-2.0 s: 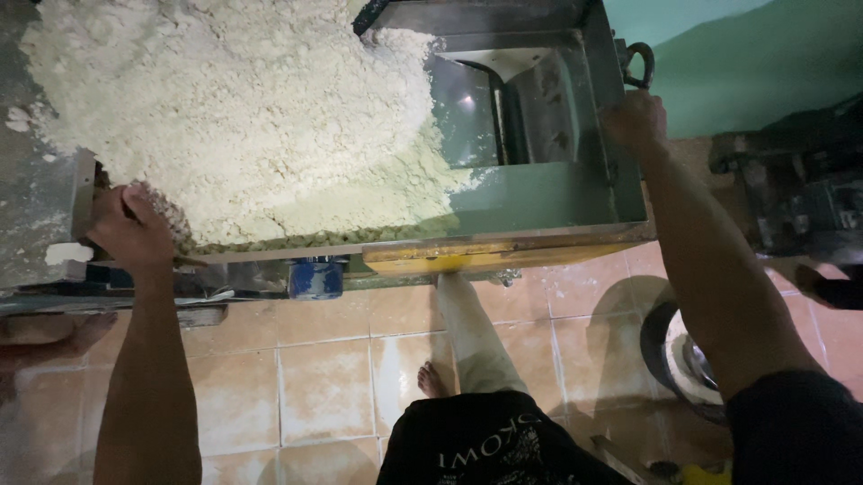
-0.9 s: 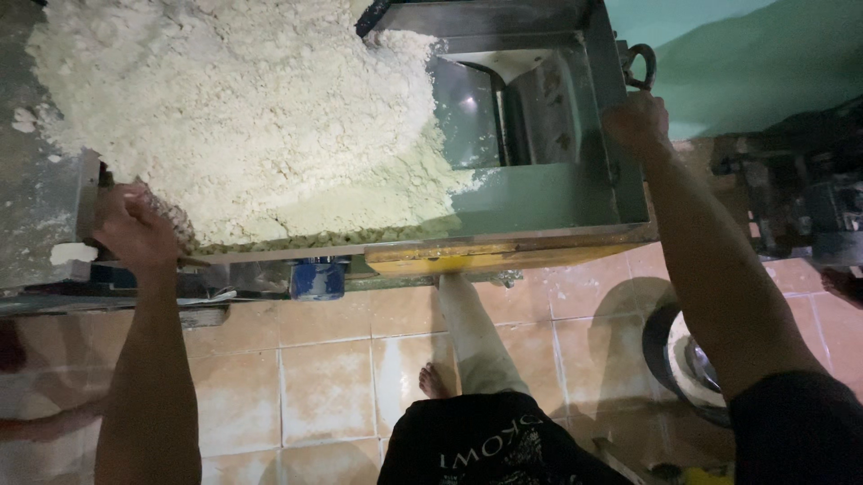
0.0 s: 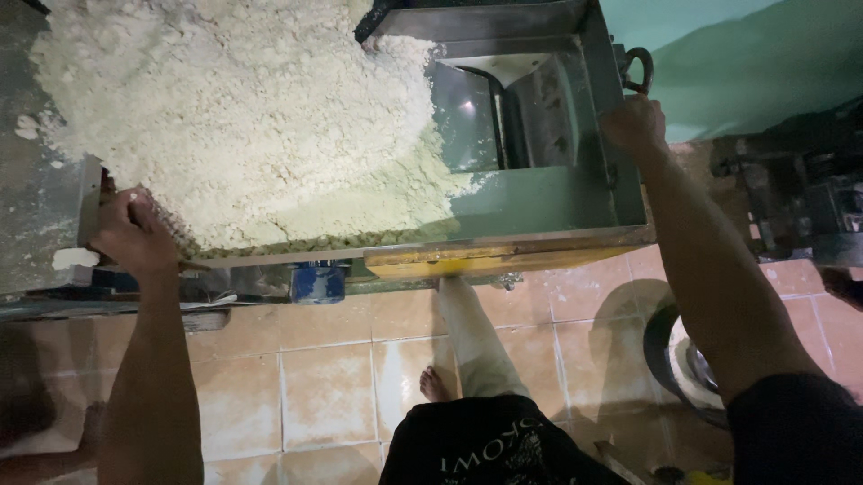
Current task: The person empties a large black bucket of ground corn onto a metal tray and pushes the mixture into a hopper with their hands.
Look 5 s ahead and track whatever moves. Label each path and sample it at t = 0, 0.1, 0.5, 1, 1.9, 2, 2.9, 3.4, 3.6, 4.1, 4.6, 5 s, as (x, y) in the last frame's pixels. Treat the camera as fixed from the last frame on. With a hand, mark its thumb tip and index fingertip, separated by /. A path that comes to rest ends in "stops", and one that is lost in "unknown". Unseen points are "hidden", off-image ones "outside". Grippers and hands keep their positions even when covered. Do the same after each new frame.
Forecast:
left hand: (128, 209)/(146, 223) (131, 204)/(144, 206) (135, 201)/(143, 220) (120, 205)/(140, 225) (139, 217)/(146, 239) (137, 212)/(145, 240) (129, 207)/(143, 230) (139, 220)/(148, 216) (129, 213)/(142, 206) (127, 212)/(141, 203) (129, 204)/(128, 192) (116, 206)/(122, 194)

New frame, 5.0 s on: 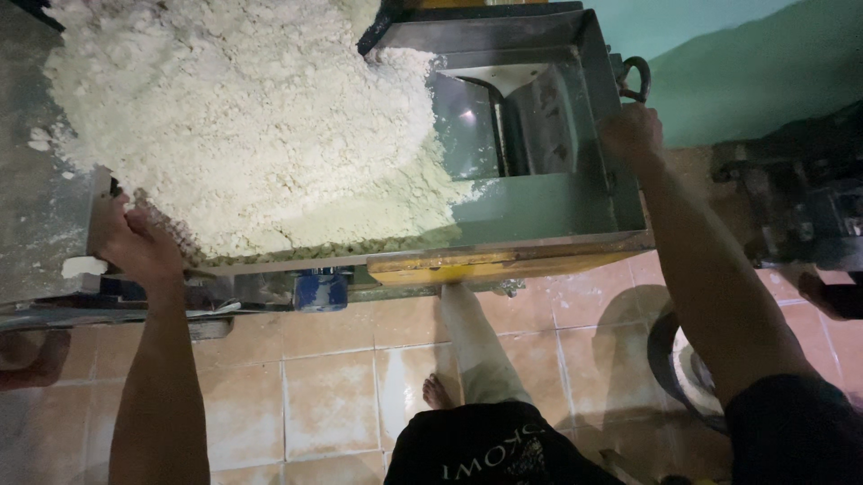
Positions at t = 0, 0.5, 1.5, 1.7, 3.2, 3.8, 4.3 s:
left hand: (125, 216)/(131, 204) (122, 214)/(142, 227) (136, 208)/(142, 236) (134, 205)/(144, 236) (144, 231)/(150, 221) (137, 228)/(146, 230) (149, 229)/(158, 231)

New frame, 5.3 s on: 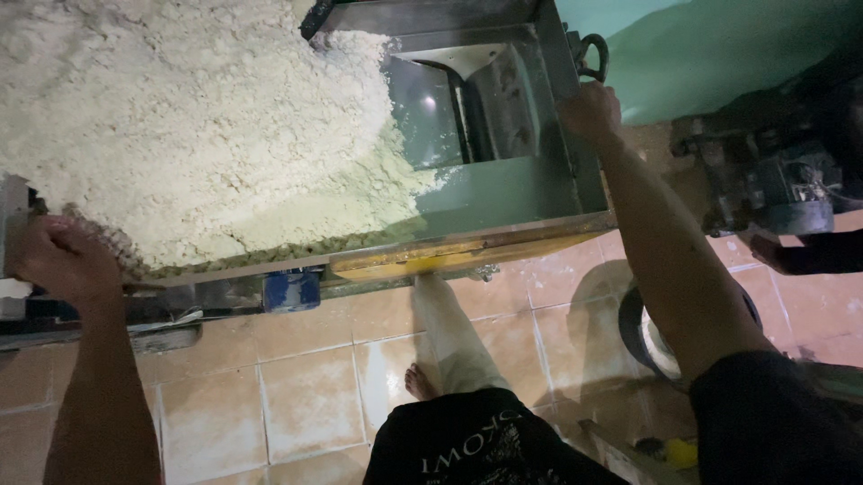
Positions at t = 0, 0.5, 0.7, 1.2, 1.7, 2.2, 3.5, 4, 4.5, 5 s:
pile of ground corn: (198, 128) (198, 128) (198, 128) (198, 128) (198, 128) (198, 128) (198, 128) (212, 100) (251, 89) (242, 125)
left hand: (48, 234)/(70, 248) (63, 232)/(73, 240) (52, 234)/(62, 249) (57, 236)/(71, 240) (51, 240)/(63, 250) (64, 232)/(77, 227) (46, 179)/(60, 207) outside outside outside
right hand: (568, 110)/(572, 121) (573, 114)/(574, 121) (568, 112)/(570, 117) (570, 114)/(571, 120) (568, 115)/(570, 121) (572, 114)/(571, 117) (575, 95)/(584, 110) (575, 87)/(592, 101) unknown

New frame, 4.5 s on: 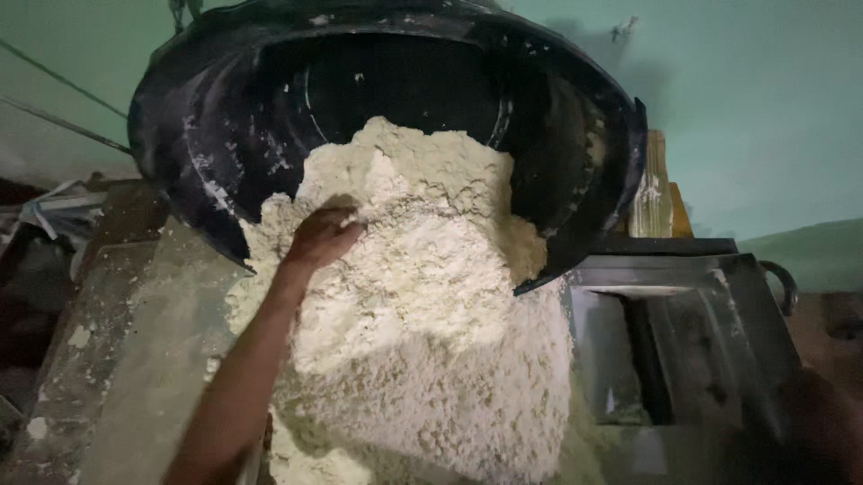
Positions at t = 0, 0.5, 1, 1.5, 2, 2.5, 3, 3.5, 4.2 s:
pile of ground corn: (411, 317) (399, 349) (379, 356) (378, 351) (375, 351) (377, 354) (378, 351) (394, 364) (392, 359)
left hand: (369, 233)/(360, 216) (403, 199)/(410, 195) (448, 317)/(428, 277) (519, 466)/(496, 404) (484, 214)/(470, 192) (470, 325)/(455, 312) (482, 274)/(475, 276) (360, 263)/(338, 257) (384, 274)/(373, 242)

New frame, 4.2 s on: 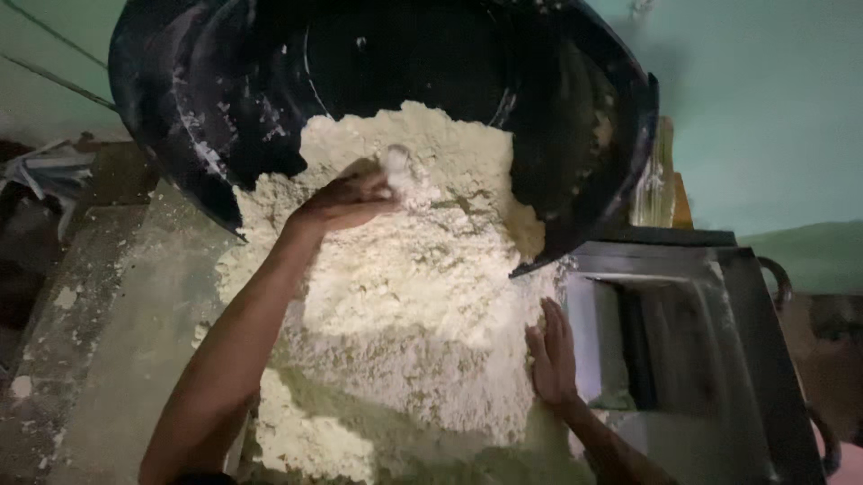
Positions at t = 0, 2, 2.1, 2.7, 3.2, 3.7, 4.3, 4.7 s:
pile of ground corn: (398, 303) (404, 285) (398, 281) (397, 272) (409, 272) (418, 269) (402, 270) (399, 273)
left hand: (403, 208)/(393, 178) (356, 253)/(361, 232) (355, 255)/(360, 235) (348, 259)/(349, 236) (354, 258)/(349, 235) (365, 256)/(358, 237) (365, 256)/(357, 235) (357, 256)/(352, 239)
right hand: (536, 335)/(546, 308) (624, 310)/(617, 303) (630, 311)/(634, 307) (584, 386)/(587, 368) (577, 317)/(591, 290) (562, 290)/(573, 257) (653, 335)/(644, 322) (644, 369)/(645, 371)

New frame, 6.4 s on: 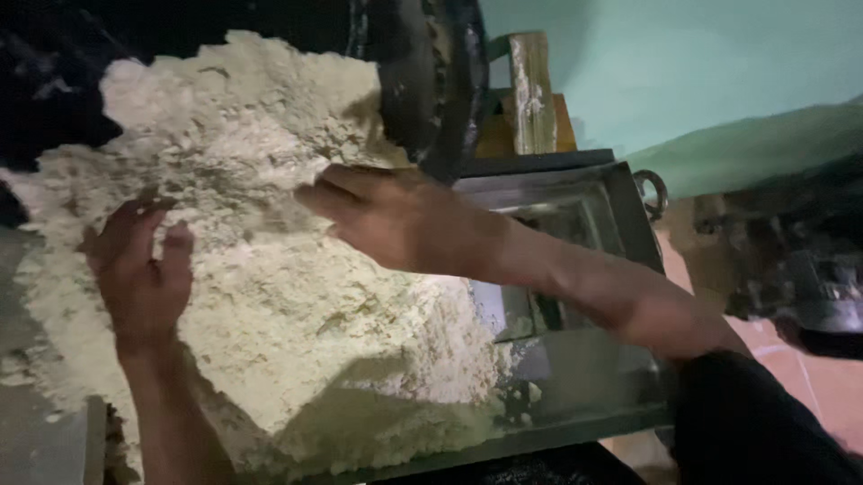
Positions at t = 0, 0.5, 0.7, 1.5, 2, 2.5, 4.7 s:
pile of ground corn: (267, 269) (257, 252) (255, 253) (261, 267) (263, 269) (258, 262) (255, 266)
left hand: (174, 234)/(170, 221) (177, 237)/(166, 218) (174, 234)/(166, 216) (174, 236)/(161, 212) (167, 236)/(151, 201) (126, 279)/(132, 215) (213, 464)/(223, 476)
right hand: (350, 241)/(330, 217) (528, 276)/(533, 272) (537, 331)/(536, 328) (568, 301)/(534, 298) (305, 263)/(288, 206) (498, 253)/(503, 240) (547, 333)/(547, 327)

